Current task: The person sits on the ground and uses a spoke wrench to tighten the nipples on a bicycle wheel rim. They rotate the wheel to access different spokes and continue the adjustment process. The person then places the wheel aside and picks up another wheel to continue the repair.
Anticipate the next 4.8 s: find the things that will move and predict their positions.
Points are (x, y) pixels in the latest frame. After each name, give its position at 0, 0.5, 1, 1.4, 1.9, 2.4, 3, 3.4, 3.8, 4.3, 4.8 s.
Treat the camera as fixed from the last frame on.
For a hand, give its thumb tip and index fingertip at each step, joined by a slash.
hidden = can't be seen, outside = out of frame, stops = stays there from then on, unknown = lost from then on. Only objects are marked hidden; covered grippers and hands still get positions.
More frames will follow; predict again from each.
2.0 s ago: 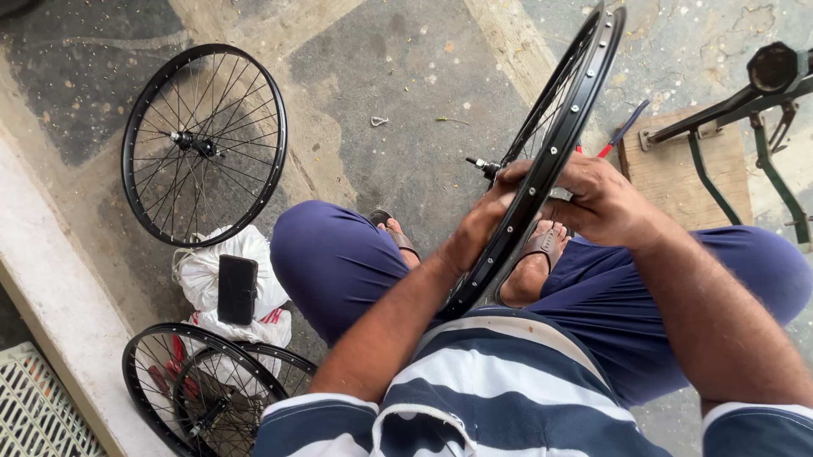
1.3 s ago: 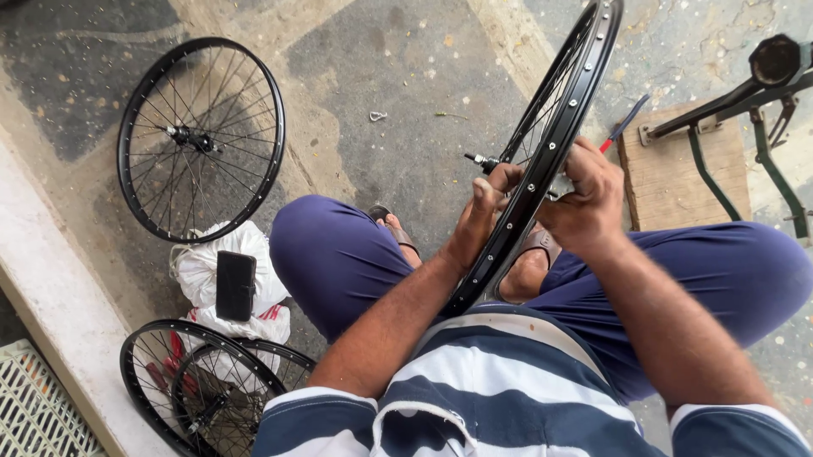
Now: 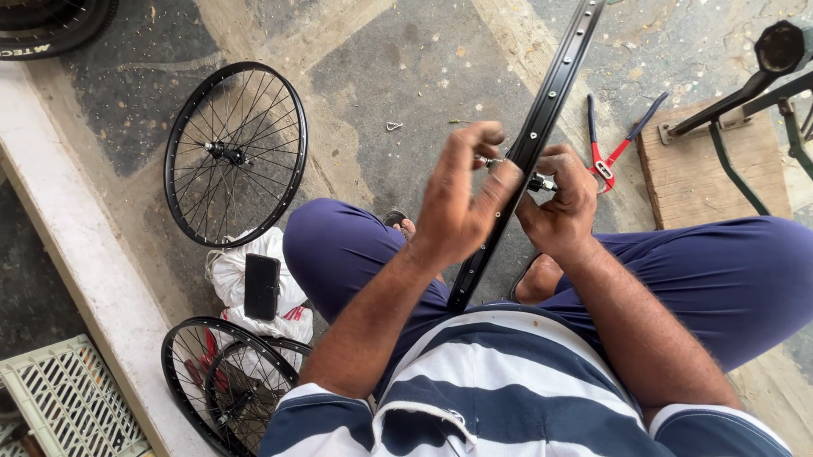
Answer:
black spoked bicycle wheel: (527, 159) (527, 161) (517, 155) (491, 175) (496, 170) (496, 174) (507, 155) (502, 162) (508, 155) stops
small metal spoke wrench: (544, 183) (541, 192) (536, 167) (543, 151) (530, 171) (519, 189) hidden hidden hidden (530, 171) (529, 173)
left hand: (510, 171)/(497, 128) (554, 221)/(508, 134) (529, 224)/(498, 143) (501, 242)/(467, 173) (506, 259)/(473, 196) (515, 254)/(460, 181) (513, 239)/(469, 157) (522, 239)/(476, 158) (526, 236)/(482, 159) stops
right hand: (508, 182)/(530, 170) (520, 181)/(545, 179) (545, 176)/(538, 163) (547, 169)/(555, 153) (522, 141)/(508, 142) (489, 169)/(512, 169) (502, 187)/(503, 161) (492, 182)/(481, 162) (514, 187)/(494, 163) (510, 176)/(508, 154) (520, 174)/(496, 150)

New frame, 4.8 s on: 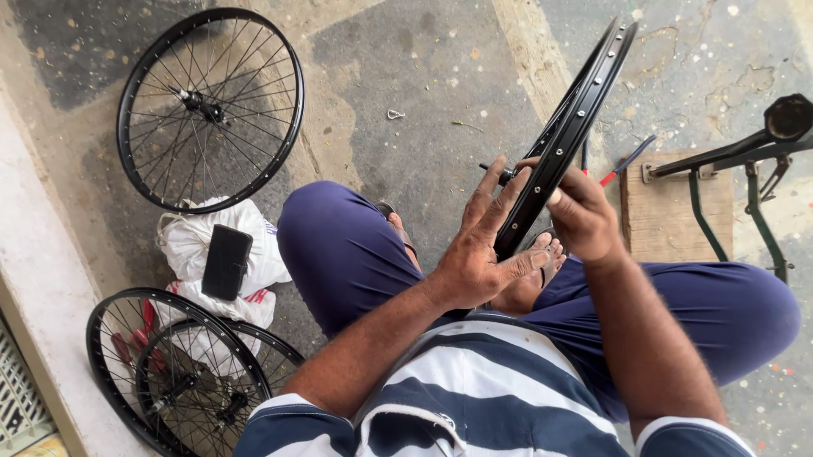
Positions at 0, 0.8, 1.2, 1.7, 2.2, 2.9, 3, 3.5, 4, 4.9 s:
black spoked bicycle wheel: (546, 168) (543, 175) (551, 176) (547, 178) (545, 168) (546, 167) (544, 168) (542, 173) (530, 186) (541, 188)
small metal spoke wrench: (555, 193) (551, 197) (561, 210) (562, 204) (562, 199) (558, 197) (557, 196) (554, 195) (550, 204) hidden
left hand: (545, 257)/(524, 172) (543, 260)/(522, 178) (552, 263)/(532, 180) (548, 257)/(527, 177) (544, 252)/(523, 172) (543, 254)/(524, 173) (543, 253)/(523, 173) (543, 256)/(521, 173) (545, 237)/(503, 147) (520, 264)/(520, 174)
right hand: (548, 192)/(528, 164) (541, 201)/(532, 171) (544, 193)/(563, 195) (549, 204)/(530, 172) (543, 197)/(542, 184) (547, 196)/(538, 171) (555, 184)/(538, 169) (549, 206)/(526, 168) (528, 209)/(530, 184) (548, 208)/(541, 178)

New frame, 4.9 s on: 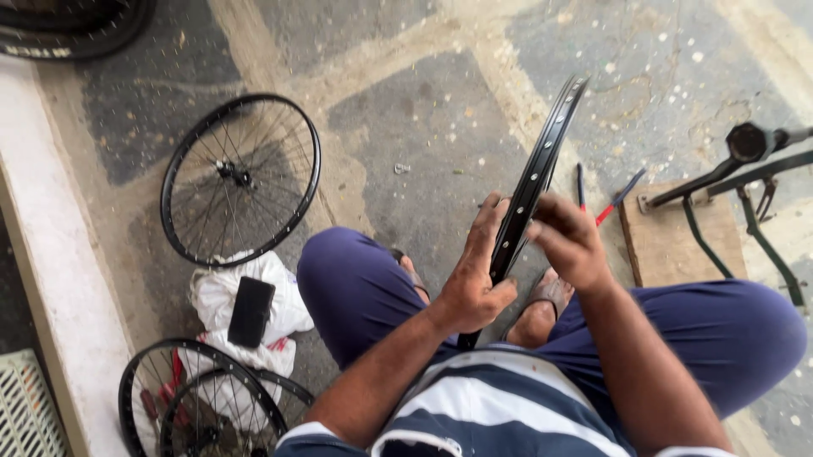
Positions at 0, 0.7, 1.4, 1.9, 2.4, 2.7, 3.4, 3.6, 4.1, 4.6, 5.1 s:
small metal spoke wrench: hidden hidden hidden (562, 228) (549, 226) (553, 226) (552, 217) (554, 216) (547, 232) (552, 212) (551, 221)
left hand: (509, 282)/(499, 199) (509, 191)/(535, 212) (488, 195)/(555, 204) (508, 219)/(535, 212) (511, 204)/(540, 200) (525, 224)/(534, 211) (518, 197)/(542, 220) (525, 194)/(548, 218) (494, 190)/(540, 218) (511, 211)/(541, 218) (511, 204)/(536, 197)
right hand: (530, 229)/(521, 203) (525, 235)/(530, 196) (533, 247)/(517, 212) (522, 216)/(548, 210) (521, 239)/(512, 187) (523, 235)/(521, 202) (534, 232)/(532, 197) (535, 231)/(524, 192) (509, 212)/(547, 224) (536, 233)/(525, 194) (519, 224)/(522, 196)

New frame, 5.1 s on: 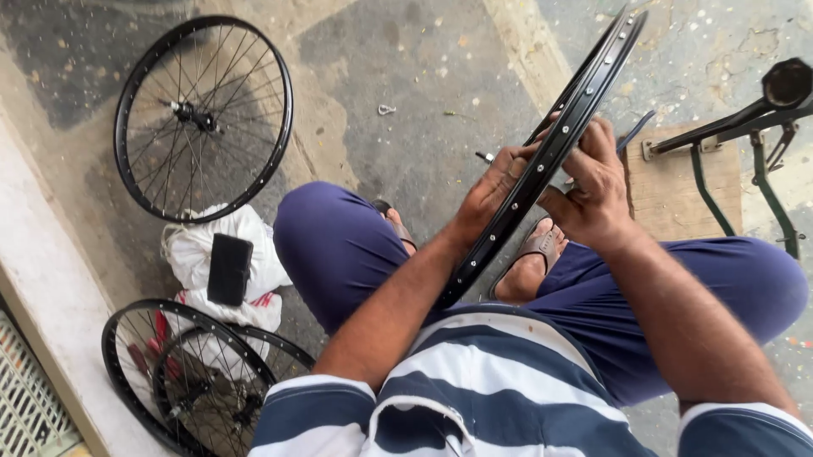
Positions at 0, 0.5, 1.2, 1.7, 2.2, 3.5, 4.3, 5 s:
black spoked bicycle wheel: (540, 166) (540, 175) (531, 174) (516, 179) (539, 155) (538, 167) (547, 163) (552, 163)
small metal spoke wrench: (563, 183) (563, 185) hidden hidden hidden hidden (551, 176) (553, 208)
left hand: (516, 162)/(545, 153) (501, 145)/(521, 137) (563, 223)/(531, 124) (548, 218)/(515, 143) (569, 218)/(534, 140) (565, 196)/(525, 120) (558, 227)/(522, 148) (576, 237)/(527, 141)
right hand: (526, 186)/(531, 155) (527, 162)/(561, 162) (536, 194)/(540, 160) (512, 196)/(514, 159) (530, 178)/(552, 171) (514, 209)/(504, 199) (553, 194)/(559, 175) (543, 206)/(544, 189)

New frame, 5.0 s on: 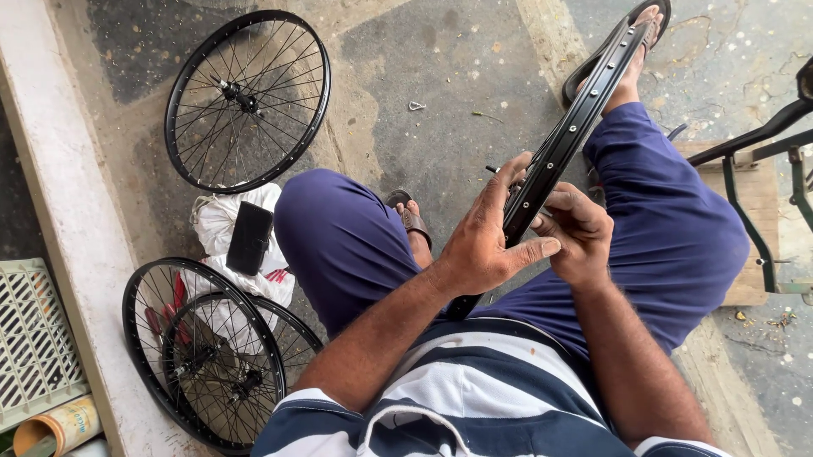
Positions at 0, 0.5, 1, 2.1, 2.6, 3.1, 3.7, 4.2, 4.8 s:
black spoked bicycle wheel: (540, 178) (538, 176) (522, 199) (519, 171) (518, 176) (511, 172) (516, 169) stops
small metal spoke wrench: (539, 221) (555, 196) hidden (524, 196) (518, 194) (513, 193) hidden hidden (525, 190)
left hand: (554, 249)/(518, 154) (540, 250)/(507, 161) (561, 127)/(534, 43) (613, 70)/(608, 17) (593, 79)/(585, 23) (599, 78)/(589, 18) (593, 43)/(580, 14) (598, 49)/(589, 10) (604, 51)/(583, 4)
right hand: (530, 218)/(532, 202) (539, 197)/(548, 182) (500, 217)/(495, 185) (506, 188)/(512, 170) (493, 192)/(483, 173) (465, 184)/(507, 177) (514, 183)/(495, 170) (502, 200)/(488, 172) (501, 183)/(508, 170)

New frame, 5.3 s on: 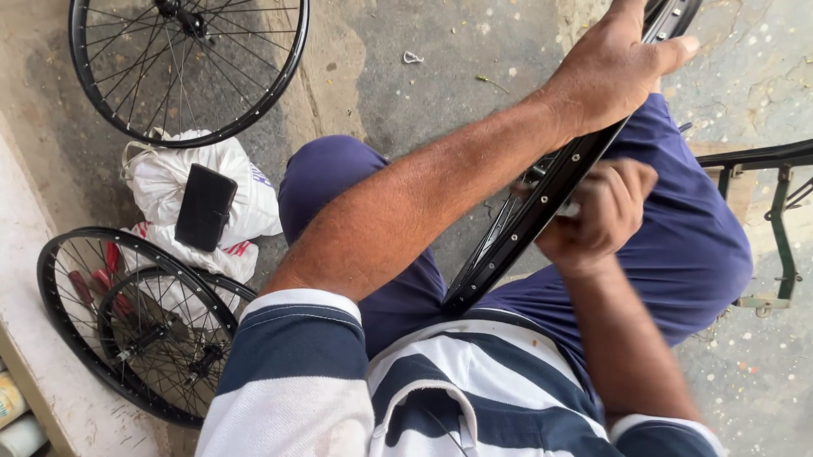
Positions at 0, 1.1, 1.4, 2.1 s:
black spoked bicycle wheel: (556, 175) (556, 170) (560, 158) (572, 166)
small metal spoke wrench: (568, 209) (562, 205) (563, 207) (580, 192)
left hand: (687, 47)/outside (673, 52)/outside (679, 40)/(656, 27) (680, 65)/(652, 61)
right hand: (522, 182)/(562, 179) (545, 208)/(544, 186) (562, 214)/(567, 197) (559, 194)/(563, 160)

